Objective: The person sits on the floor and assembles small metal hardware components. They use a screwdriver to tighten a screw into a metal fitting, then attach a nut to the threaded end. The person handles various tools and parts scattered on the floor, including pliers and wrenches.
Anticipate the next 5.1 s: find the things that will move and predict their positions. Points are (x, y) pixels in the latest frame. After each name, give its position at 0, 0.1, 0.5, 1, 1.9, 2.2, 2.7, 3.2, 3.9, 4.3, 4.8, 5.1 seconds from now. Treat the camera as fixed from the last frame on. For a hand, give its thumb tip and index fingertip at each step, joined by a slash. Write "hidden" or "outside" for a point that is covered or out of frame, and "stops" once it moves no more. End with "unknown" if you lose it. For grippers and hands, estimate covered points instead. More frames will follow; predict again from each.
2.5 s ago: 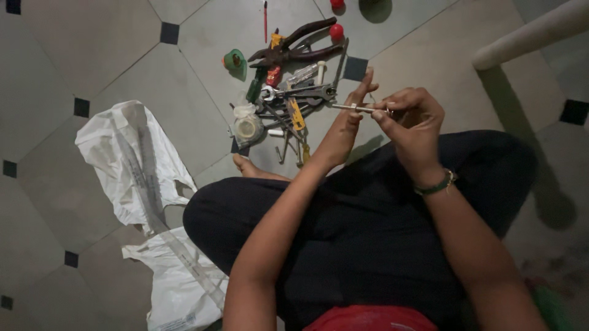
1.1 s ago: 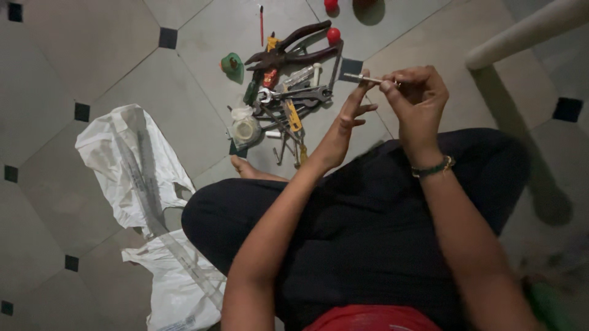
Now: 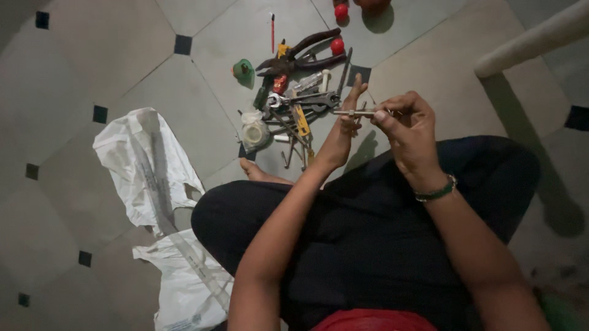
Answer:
long metal bolt with nut: (362, 113) (360, 113) (349, 125) (349, 112) (396, 75) (387, 83) (358, 111) (358, 112) (347, 122) (355, 107) (373, 87) (421, 68)
left hand: (341, 117)/(353, 76) (339, 118)/(353, 77) (316, 110)/(343, 73) (352, 113)/(349, 73) (346, 124)/(372, 77) (341, 117)/(365, 79) (342, 115)/(363, 79) (336, 114)/(356, 77) (325, 108)/(336, 70) (336, 110)/(347, 72) (344, 115)/(359, 77) (331, 114)/(360, 73)
right hand: (379, 114)/(390, 110) (377, 116)/(388, 112) (357, 128)/(367, 122) (363, 111)/(374, 108) (412, 78)/(423, 81) (396, 92)/(412, 89) (372, 116)/(387, 113) (372, 118)/(386, 114) (359, 126)/(369, 121) (369, 112)/(383, 108) (390, 93)/(403, 91) (438, 73)/(448, 75)

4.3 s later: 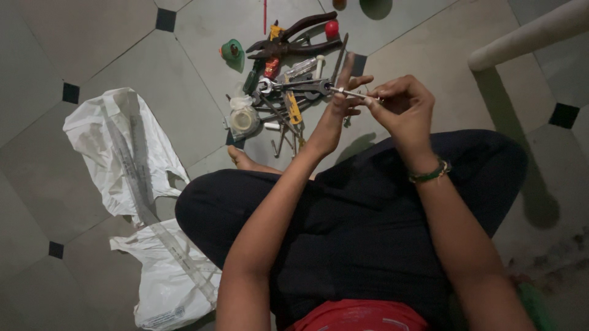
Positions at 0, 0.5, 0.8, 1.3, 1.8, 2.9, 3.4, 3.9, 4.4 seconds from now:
long metal bolt with nut: (354, 94) (374, 74) (423, 55) (362, 93) (361, 102) (334, 117) (344, 110) (374, 82) (382, 82)
left hand: (336, 96)/(346, 57) (345, 102)/(359, 62) (332, 100)/(361, 58) (346, 95)/(366, 74) (346, 95)/(364, 69) (343, 98)/(358, 59) (361, 111)/(347, 56) (346, 112)/(365, 69) (350, 103)/(369, 63)
right hand: (369, 100)/(384, 96) (391, 80)/(405, 79) (440, 61)/(450, 63) (386, 93)/(399, 84) (377, 100)/(376, 87) (355, 124)/(349, 114) (359, 120)/(356, 109) (384, 89)/(382, 88) (389, 89)/(385, 95)

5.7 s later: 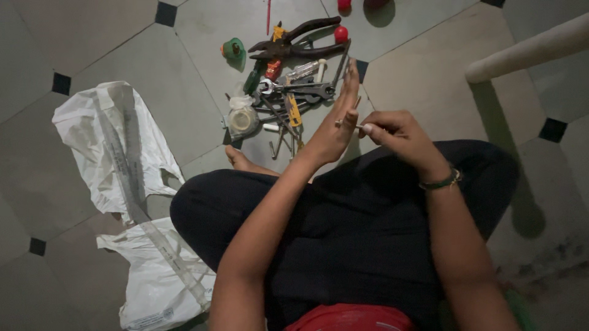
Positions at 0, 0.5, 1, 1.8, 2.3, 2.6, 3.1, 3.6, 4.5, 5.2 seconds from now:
long metal bolt with nut: (354, 126) (354, 128) (355, 111) (384, 82) (388, 85) (368, 108) (354, 121) (347, 122) (344, 130) (408, 87)
left hand: (352, 115)/(351, 66) (350, 119)/(345, 64) (360, 123)/(349, 65) (373, 132)/(371, 70) (367, 108)/(367, 66) (369, 112)/(367, 68) (363, 113)/(346, 63) (368, 115)/(347, 61) (333, 117)/(343, 58) (343, 94)/(320, 69)
right hand: (367, 129)/(362, 136) (364, 133)/(357, 132) (368, 118)/(366, 116) (396, 89)/(389, 98) (397, 94)/(389, 105) (379, 115)/(373, 122) (360, 133)/(356, 133) (363, 126)/(360, 127) (353, 138)/(352, 142) (422, 98)/(408, 111)

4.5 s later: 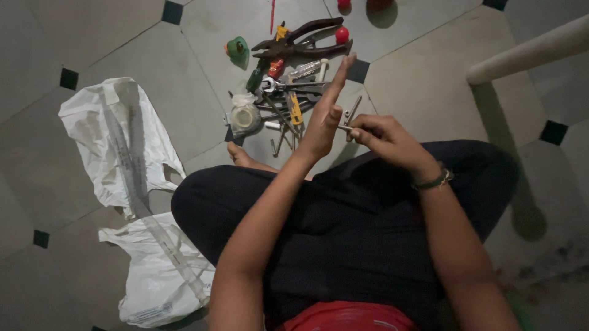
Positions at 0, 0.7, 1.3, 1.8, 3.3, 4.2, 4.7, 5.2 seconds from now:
long metal bolt with nut: (345, 128) (408, 85) (338, 106) (339, 117) (331, 127) (355, 138) (371, 146) hidden
left hand: (333, 112)/(344, 56) (345, 93)/(322, 69) (342, 92)/(339, 68) (324, 87)/(338, 71) (348, 115)/(350, 65) (373, 110)/(332, 58) (371, 157)/(376, 74) (392, 184)/(383, 88)
right hand: (354, 135)/(352, 140) (421, 96)/(408, 109) (354, 119)/(347, 115) (351, 127)/(347, 121) (357, 141)/(355, 132) (561, 180)/(547, 182) (393, 143)/(382, 155) (421, 121)/(428, 112)

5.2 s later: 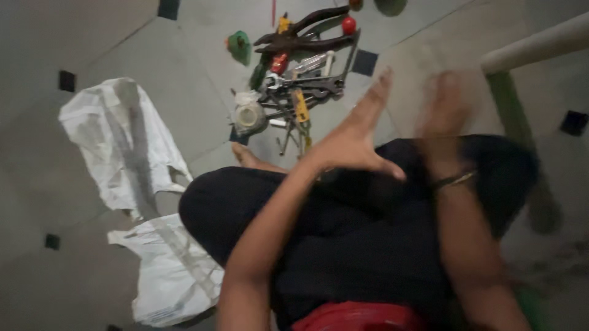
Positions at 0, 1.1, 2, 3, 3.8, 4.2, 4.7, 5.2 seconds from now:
long metal bolt with nut: hidden (345, 110) (471, 109) (360, 94) (352, 104) (348, 99) (371, 77) (366, 83)
left hand: (399, 177)/(389, 73) (369, 109)/(369, 62) (372, 90)/(368, 58) (361, 94)/(388, 63) (372, 93)/(385, 67) (360, 82)/(381, 73) (378, 99)/(377, 73) (380, 106)/(371, 81)
right hand: (430, 106)/(438, 98) (367, 123)/(365, 129) (479, 132)/(450, 134) (376, 100)/(377, 119) (370, 115)/(369, 110) (367, 107)/(366, 100) (381, 91)/(384, 92) (377, 99)/(380, 97)

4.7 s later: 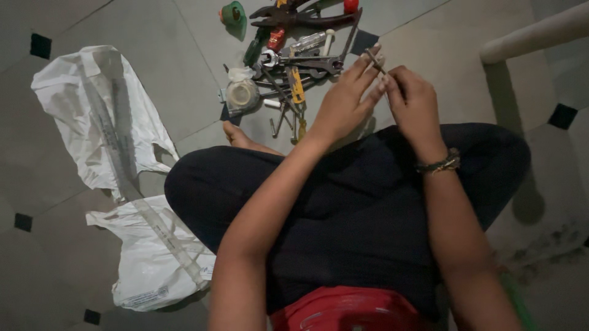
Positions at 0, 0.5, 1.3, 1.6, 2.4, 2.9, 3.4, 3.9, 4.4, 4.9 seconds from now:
long metal bolt with nut: (376, 63) (370, 69) (535, 128) (505, 129) (351, 104) (413, 54) (352, 104) (502, 140) (407, 126) (405, 111)
left hand: (383, 87)/(382, 59) (384, 93)/(375, 67) (381, 84)/(379, 52) (385, 98)/(394, 59) (388, 109)/(399, 62) (398, 114)/(405, 67) (386, 106)/(394, 55) (399, 107)/(389, 49) (399, 131)/(410, 75) (399, 126)/(409, 75)
right hand: (386, 78)/(388, 80) (381, 87)/(384, 84) (504, 142)/(487, 166) (481, 140)/(466, 161) (375, 116)/(378, 115) (418, 72)/(420, 82) (375, 120)/(377, 112) (487, 146)/(463, 165) (416, 134)/(403, 145) (412, 123)/(392, 130)

